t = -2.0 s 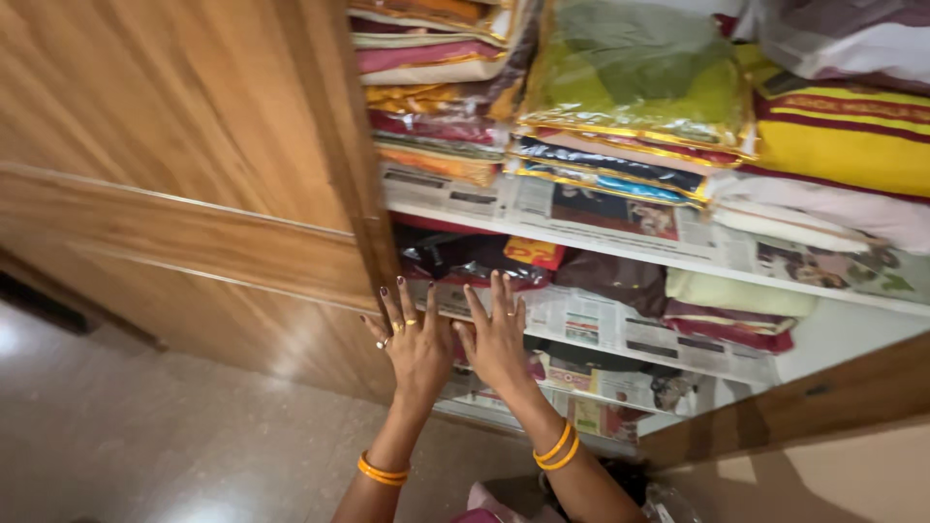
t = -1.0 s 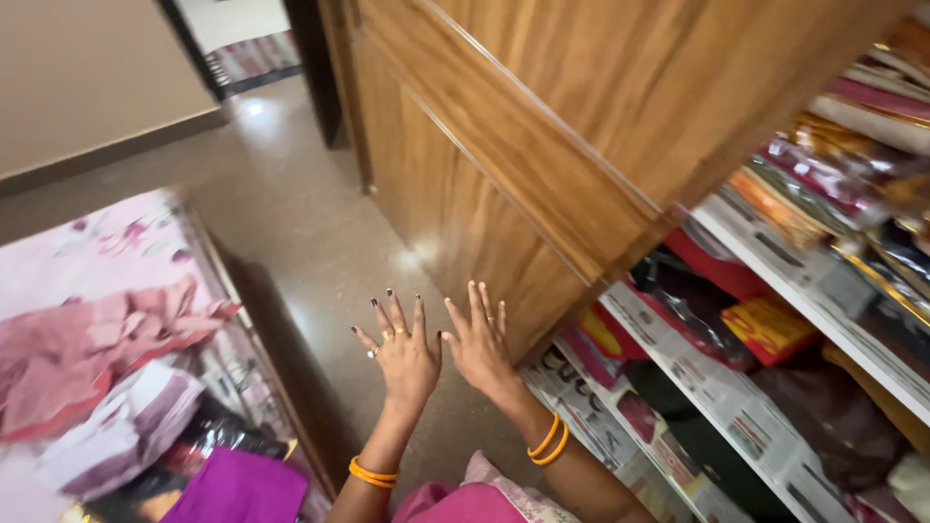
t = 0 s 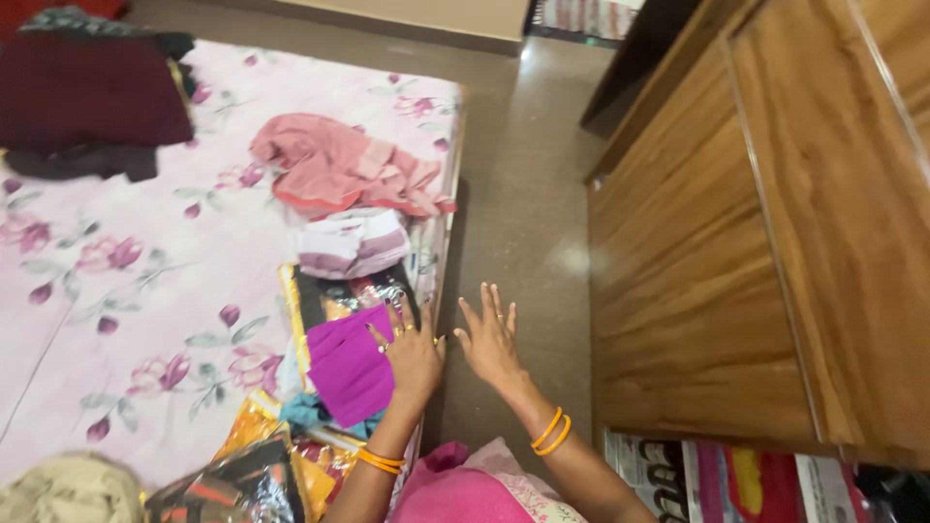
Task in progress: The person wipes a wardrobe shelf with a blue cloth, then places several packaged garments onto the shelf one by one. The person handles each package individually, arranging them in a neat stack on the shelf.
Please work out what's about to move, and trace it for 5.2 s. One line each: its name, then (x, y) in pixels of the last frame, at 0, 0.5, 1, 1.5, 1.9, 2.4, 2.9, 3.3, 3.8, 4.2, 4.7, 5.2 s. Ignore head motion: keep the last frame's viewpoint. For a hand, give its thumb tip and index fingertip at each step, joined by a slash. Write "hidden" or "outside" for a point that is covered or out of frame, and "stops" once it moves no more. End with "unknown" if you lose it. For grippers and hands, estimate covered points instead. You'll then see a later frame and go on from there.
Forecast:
folded purple cloth: (353, 363) (353, 363) (353, 363) (353, 363) (355, 347) (356, 350) (341, 392) (346, 412) (221, 370) stops
left hand: (442, 340)/(424, 302) (385, 360)/(356, 331) (361, 389)/(327, 367) (356, 404)/(322, 382) (337, 427)/(301, 409) (333, 432)/(294, 416) (337, 412)/(297, 397) (322, 418)/(311, 420) (265, 392)/(217, 407) (323, 405)/(289, 385) (303, 452)/(267, 436) (294, 489)/(258, 478)
right hand: (458, 334)/(463, 300) (410, 341)/(411, 310) (400, 350)/(395, 321) (388, 358)/(389, 327) (382, 342)/(399, 304) (374, 345)/(378, 327) (356, 394)/(334, 388) (350, 380)/(335, 364) (389, 344)/(387, 321) (398, 327)/(410, 300) (331, 384)/(316, 369) (329, 442)/(330, 429)

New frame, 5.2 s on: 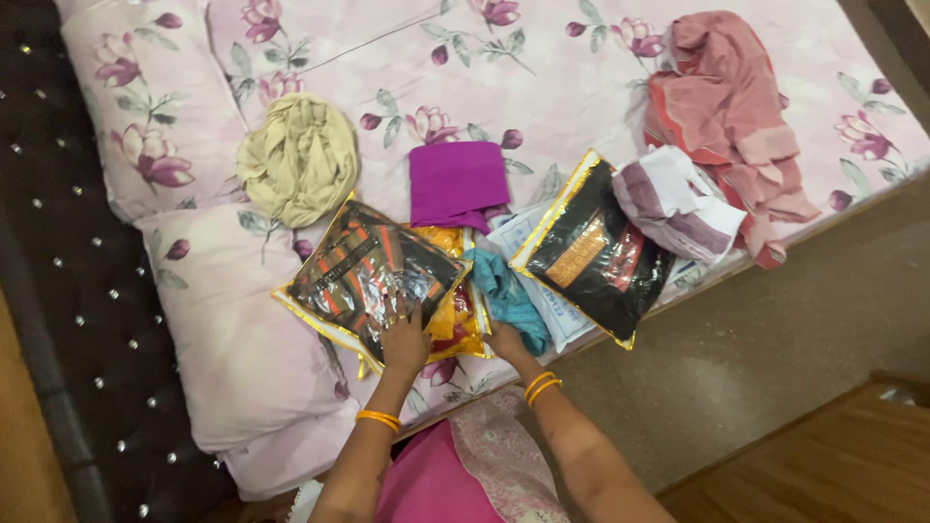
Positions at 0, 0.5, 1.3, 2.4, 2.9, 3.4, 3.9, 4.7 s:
clear package of yellow and red garment: (452, 305) (433, 310) (449, 332) (698, 513) outside (730, 416) (763, 494) outside
left hand: (426, 333)/(417, 298) (416, 347)/(401, 312) (430, 336)/(412, 299) (578, 323)/(585, 304) (626, 312)/(614, 308) (603, 264)/(604, 255) (605, 266)/(606, 258) (650, 438)/(696, 384)
right hand: (473, 331)/(480, 322) (463, 321)/(473, 319) (504, 274)/(514, 267) (637, 313)/(629, 305) (785, 395)/(865, 402) (611, 357)/(621, 330) (643, 392)/(660, 369) outside/(793, 522)

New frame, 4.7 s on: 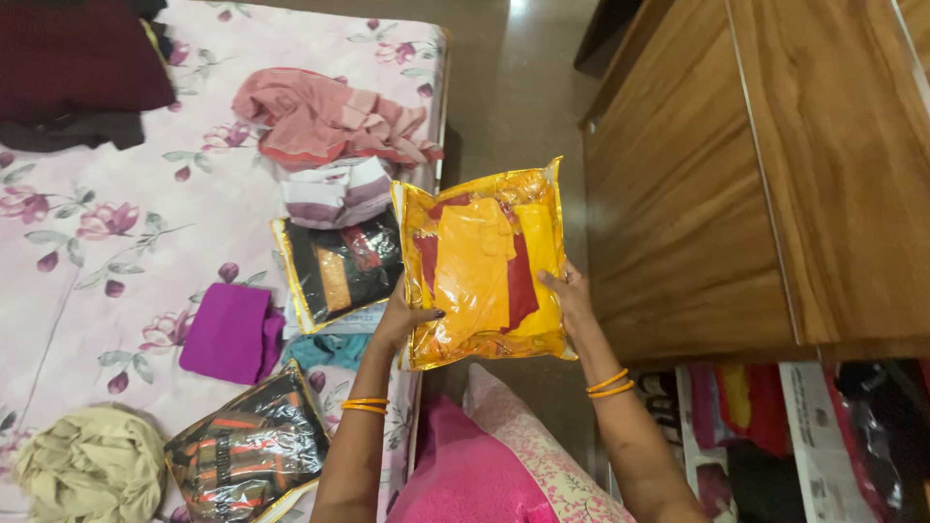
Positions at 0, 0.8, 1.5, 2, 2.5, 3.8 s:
clear package of yellow and red garment: (481, 267) (579, 286) (676, 338) (758, 408) outside outside
left hand: (440, 317)/(425, 264) (520, 309)/(525, 258) (606, 334)/(637, 278) (680, 376)/(724, 330) (807, 467)/(898, 442) outside
right hand: (538, 274)/(540, 254) (637, 311)/(645, 298) (731, 389)/(747, 376) (805, 483)/(820, 476) outside outside

